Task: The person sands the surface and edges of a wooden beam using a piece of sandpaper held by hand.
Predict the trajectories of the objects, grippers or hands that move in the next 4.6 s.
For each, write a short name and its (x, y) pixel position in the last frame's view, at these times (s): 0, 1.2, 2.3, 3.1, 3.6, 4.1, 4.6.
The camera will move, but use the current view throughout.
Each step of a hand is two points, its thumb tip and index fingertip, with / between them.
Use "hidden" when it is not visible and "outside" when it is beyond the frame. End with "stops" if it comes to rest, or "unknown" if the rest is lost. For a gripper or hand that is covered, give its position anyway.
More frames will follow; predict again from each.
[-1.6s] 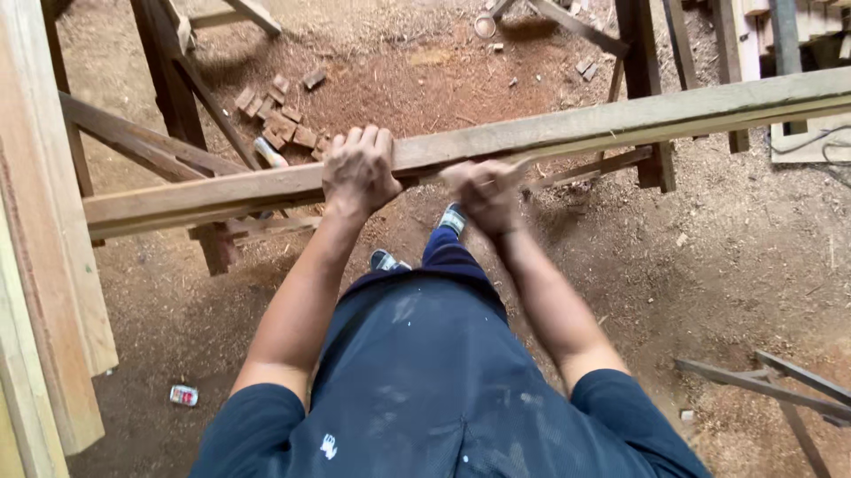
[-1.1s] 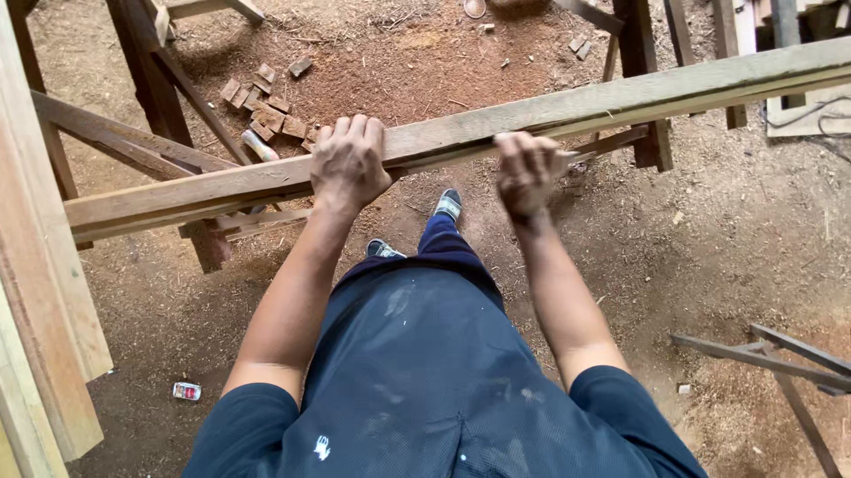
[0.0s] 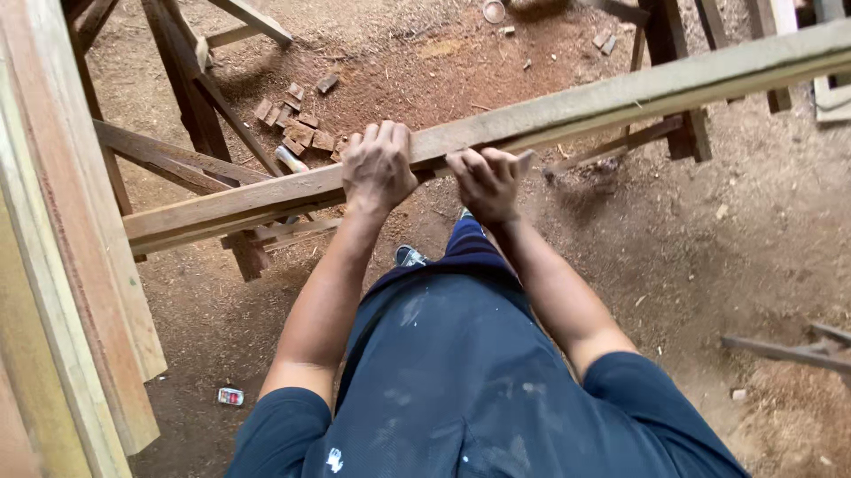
long wooden beam: (632, 90) (672, 109) (645, 122) (667, 118) (624, 109) (611, 105) (594, 105)
folded sandpaper: (520, 162) (528, 182) (526, 183) (600, 166) (524, 152) (457, 151) (485, 136)
left hand: (418, 152)/(395, 144) (396, 164)/(398, 156) (402, 166)/(405, 163) (398, 167)/(403, 166) (386, 167)/(392, 144) (378, 163)/(375, 148) (366, 170)/(353, 140)
right hand: (466, 167)/(459, 163) (469, 174)/(462, 169) (466, 183)/(461, 181) (534, 165)/(523, 160) (448, 164)/(440, 164) (405, 183)/(398, 179) (426, 163)/(424, 165)

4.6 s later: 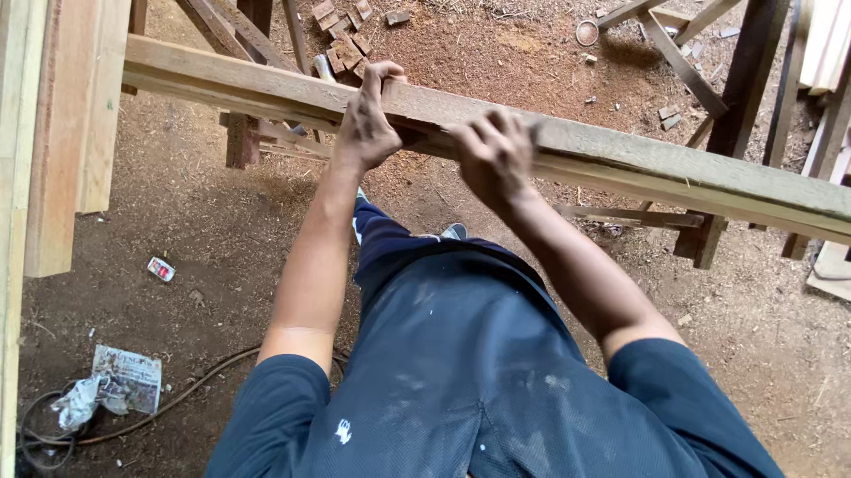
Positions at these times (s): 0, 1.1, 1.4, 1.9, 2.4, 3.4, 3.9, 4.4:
long wooden beam: (645, 157) (615, 141) (625, 145) (639, 148) (653, 146) (760, 174) stops
folded sandpaper: (531, 133) (512, 110) (498, 105) (597, 144) (727, 186) (740, 276) (670, 237) (662, 188)
left hand: (394, 110)/(397, 72) (393, 107)/(388, 78) (398, 107)/(385, 77) (413, 131)/(393, 83) (418, 120)/(399, 78) (454, 126)/(428, 52) (563, 213)/(572, 205) (570, 177)/(583, 111)
right hand: (459, 130)/(457, 132) (431, 115)/(429, 117) (432, 129)/(411, 119) (515, 147)/(516, 143) (623, 162)/(642, 177) (777, 262)/(779, 276) (691, 224)/(676, 232) (683, 174)/(679, 169)

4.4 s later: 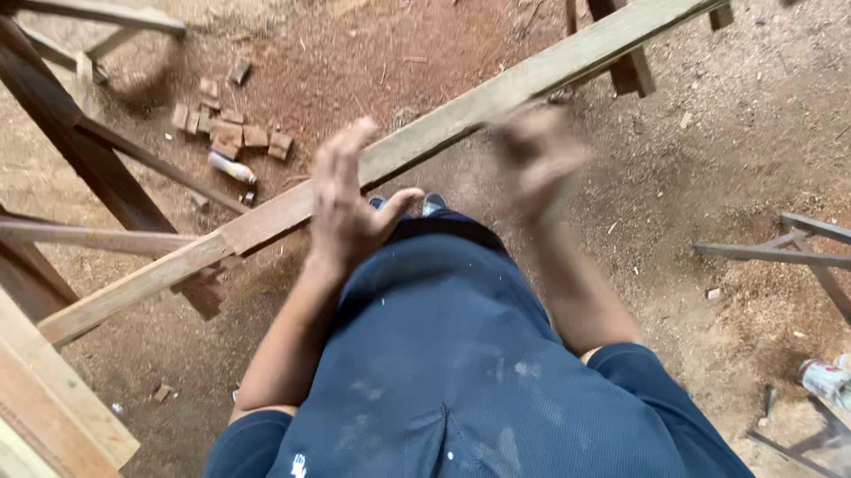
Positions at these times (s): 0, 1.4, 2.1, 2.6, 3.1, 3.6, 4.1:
long wooden beam: (485, 104) (449, 96) (452, 94) (481, 95) (471, 94) (493, 87) (480, 91)
folded sandpaper: (513, 135) (348, 126) outside (578, 20) (540, 33) (610, 19) (601, 1)
left hand: (423, 196)/(383, 137) (356, 164)/(328, 129) (361, 179)/(333, 122) (408, 170)/(381, 108) (507, 124)/(498, 45) (500, 119)/(489, 54) (521, 114)/(507, 45)
right hand: (519, 114)/(517, 103) (434, 106)/(425, 115) (562, 16)/(545, 27) (568, 29)/(553, 39) (567, 57)/(557, 62) (634, 61)/(622, 55) (632, 27)/(598, 35)

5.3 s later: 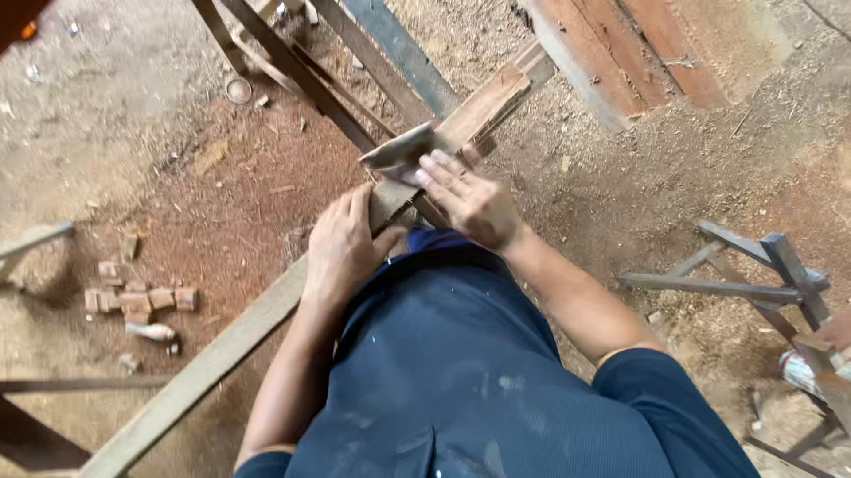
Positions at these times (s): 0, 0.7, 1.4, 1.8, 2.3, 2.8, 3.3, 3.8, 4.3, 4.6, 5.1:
long wooden beam: (293, 289) (311, 274) (308, 265) (309, 266) (279, 314) (266, 323) (308, 259) (312, 257) (304, 261) (306, 266) (338, 224)
folded sandpaper: (402, 154) (432, 103) (459, 87) (544, 58) (582, 113) (589, 74) (595, 68) (567, 95) (585, 56) (630, 49) (516, 44)
left hand: (407, 233)/(367, 178) (411, 214)/(370, 180) (406, 212)/(364, 183) (422, 195)/(372, 189) (503, 95)/(483, 98) (501, 103)/(483, 77) (494, 120)/(489, 54) (496, 117)/(492, 55) (487, 113)/(487, 49) (503, 108)/(483, 41) (366, 242)/(332, 190)
right hand: (457, 160)/(447, 143) (457, 144)/(439, 146) (490, 115)/(475, 113) (575, 97)/(562, 79) (594, 133)/(602, 129) (537, 89)/(541, 93) (547, 85)/(531, 86) (518, 104)/(511, 106) (533, 65)/(532, 69) (567, 35)/(560, 39) (480, 83)/(473, 66)

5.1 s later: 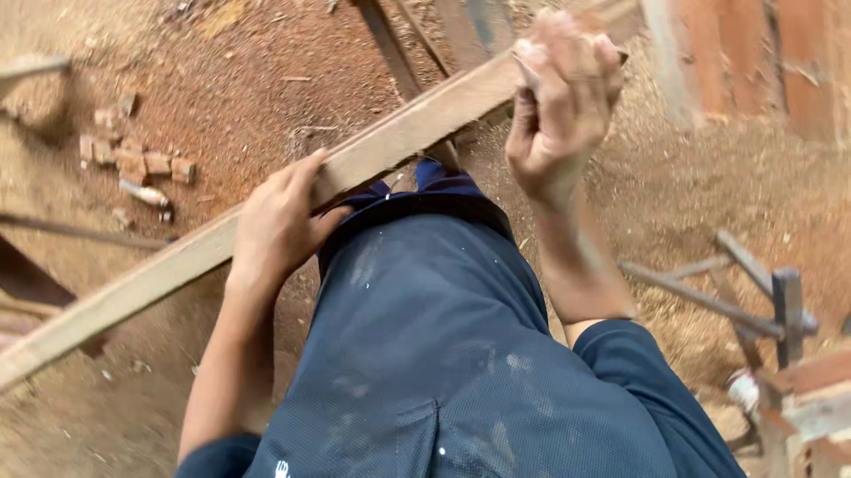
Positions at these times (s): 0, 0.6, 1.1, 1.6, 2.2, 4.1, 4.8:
long wooden beam: (319, 189) (253, 211) (228, 216) (227, 217) (229, 215) (221, 212) (228, 215)
folded sandpaper: (585, 42) (419, 85) (315, 148) (492, 101) (465, 68) hidden (360, 169)
left hand: (346, 214)/(320, 147) (238, 260)/(171, 231) (229, 226)/(184, 232) (193, 234)/(183, 231) (178, 243)/(179, 234) (199, 232)/(182, 232) (181, 234)/(184, 232)
right hand: (526, 77)/(524, 53) (372, 141)/(357, 137) (320, 192)/(320, 171) (508, 88)/(509, 73) (461, 71)/(464, 63) unknown

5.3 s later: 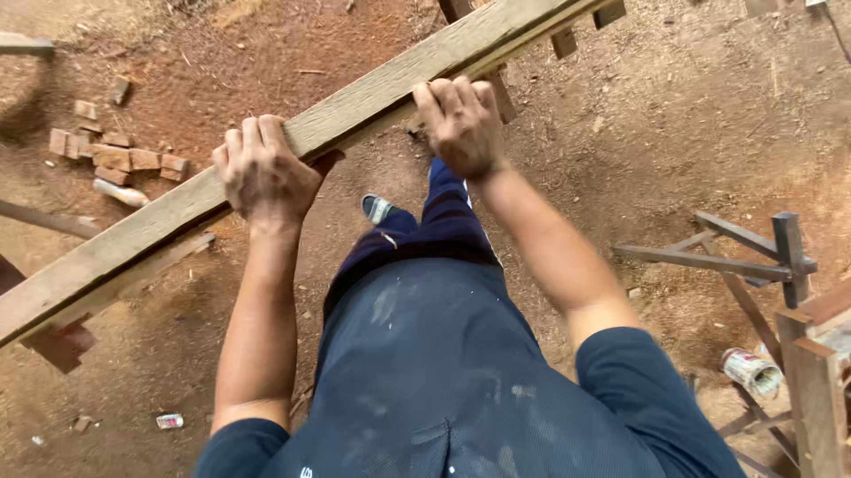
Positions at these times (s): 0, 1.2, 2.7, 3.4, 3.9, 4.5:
long wooden beam: (326, 119) (315, 120) (440, 75) (432, 131) (394, 161) (355, 200)
folded sandpaper: (459, 80) (518, 49) (670, 57) (636, 48) (521, 52) (542, 26)
left hand: (306, 132)/(282, 139) (281, 128)/(284, 123) (429, 106)/(392, 85) (413, 147)/(386, 106) (418, 210)/(375, 122) (426, 212)/(385, 131)
right hand: (444, 87)/(436, 89) (487, 55)/(483, 59) (731, 25)/(695, 53) (616, 107)/(634, 94) (542, 62)/(545, 40) (561, 23)/(553, 9)

